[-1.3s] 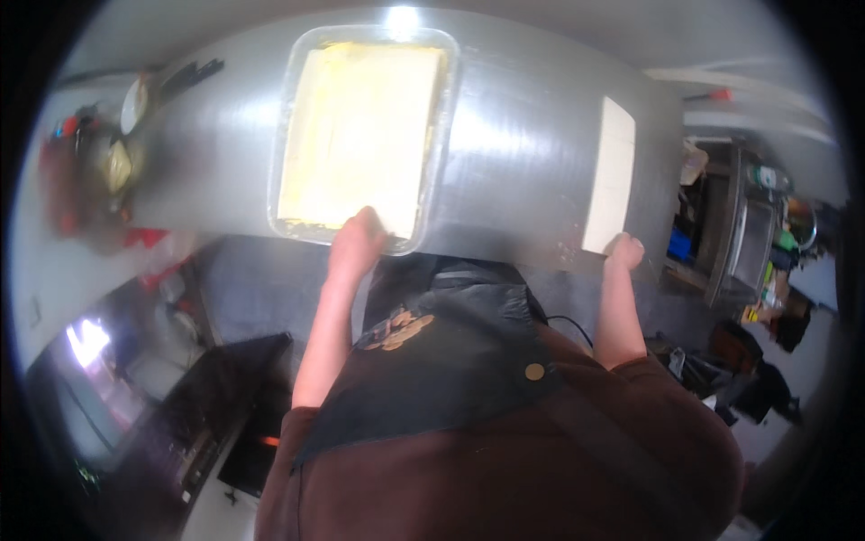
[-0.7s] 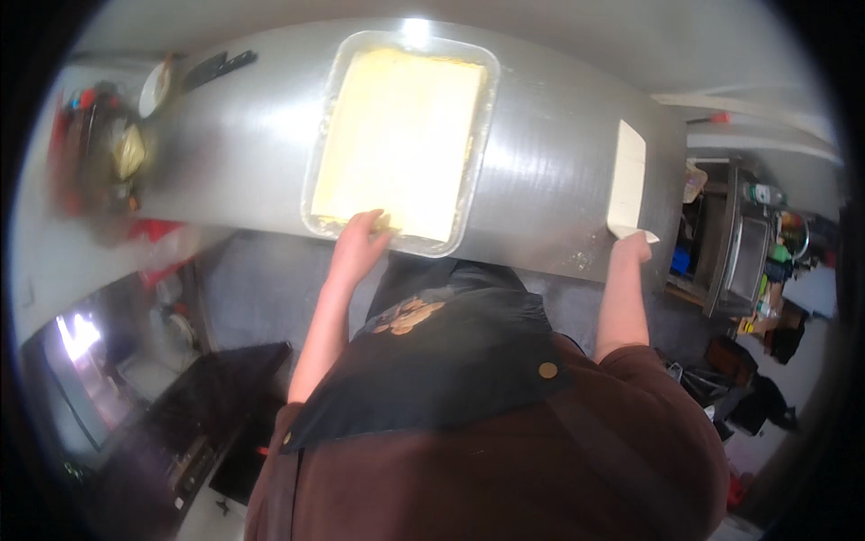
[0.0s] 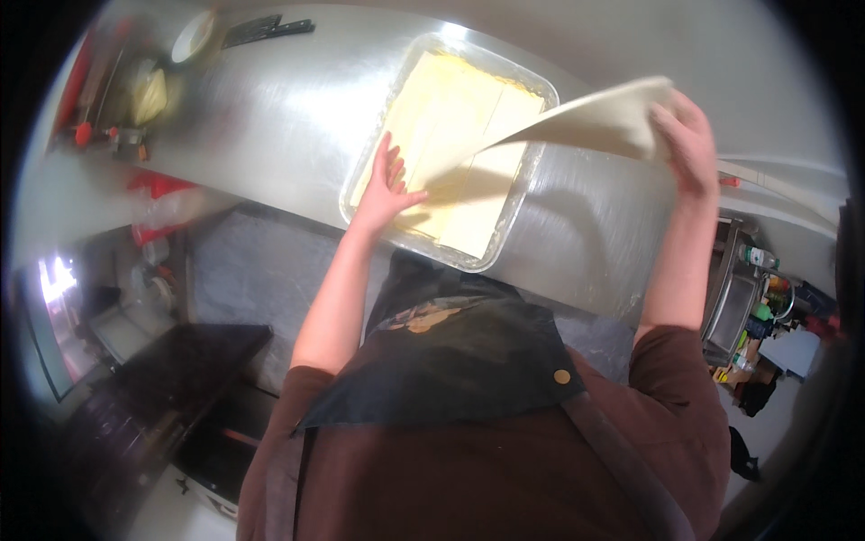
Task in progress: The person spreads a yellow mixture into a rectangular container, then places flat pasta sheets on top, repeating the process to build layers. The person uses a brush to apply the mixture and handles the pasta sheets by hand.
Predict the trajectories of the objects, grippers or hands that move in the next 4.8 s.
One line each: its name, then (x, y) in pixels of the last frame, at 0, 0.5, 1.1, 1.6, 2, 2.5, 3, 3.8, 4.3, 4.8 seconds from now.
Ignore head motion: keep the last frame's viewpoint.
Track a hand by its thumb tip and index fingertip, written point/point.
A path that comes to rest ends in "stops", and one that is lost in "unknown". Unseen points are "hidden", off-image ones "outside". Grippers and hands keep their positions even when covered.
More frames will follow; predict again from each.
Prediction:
clear rectangular plastic container: (450, 151) (450, 151) (450, 151) (450, 151) (450, 151) (440, 156) (268, 156) (172, 120) stops
long flat pasta sheet: (554, 126) (451, 152) (450, 154) (449, 156) (450, 160) (436, 156) (259, 161) (165, 122) stops
left hand: (428, 194)/(398, 144) (414, 209)/(416, 223) (415, 221)/(405, 220) (401, 223)/(390, 211) (403, 225)/(391, 211) (348, 211)/(350, 208) (231, 220)/(234, 213) (162, 193)/(168, 184) (154, 229)/(160, 223) (149, 219)/(155, 211)
right hand: (654, 107)/(639, 91) (482, 84)/(480, 74) (484, 82)/(479, 71) (495, 87)/(488, 80) (517, 93)/(517, 80) (519, 158)/(527, 158) (331, 132)/(339, 142) (167, 82)/(166, 83) (166, 70)/(166, 69) (193, 108)/(195, 107)

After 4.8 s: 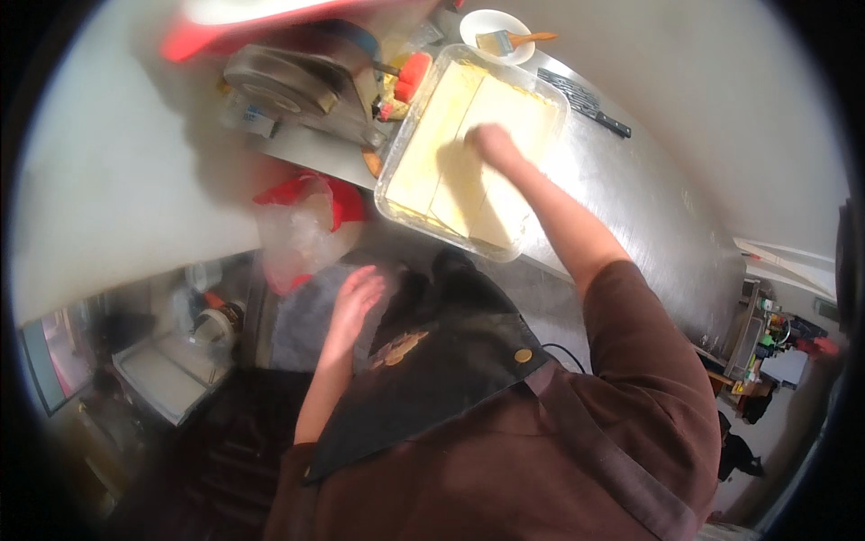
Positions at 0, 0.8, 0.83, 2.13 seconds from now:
left hand: (371, 280)/(372, 268) (384, 304)/(381, 294) (385, 304)/(382, 294) (379, 289)/(378, 279)
right hand: (473, 144)/(469, 142) (519, 131)/(504, 128) (511, 139)/(495, 135) (482, 204)/(471, 214)

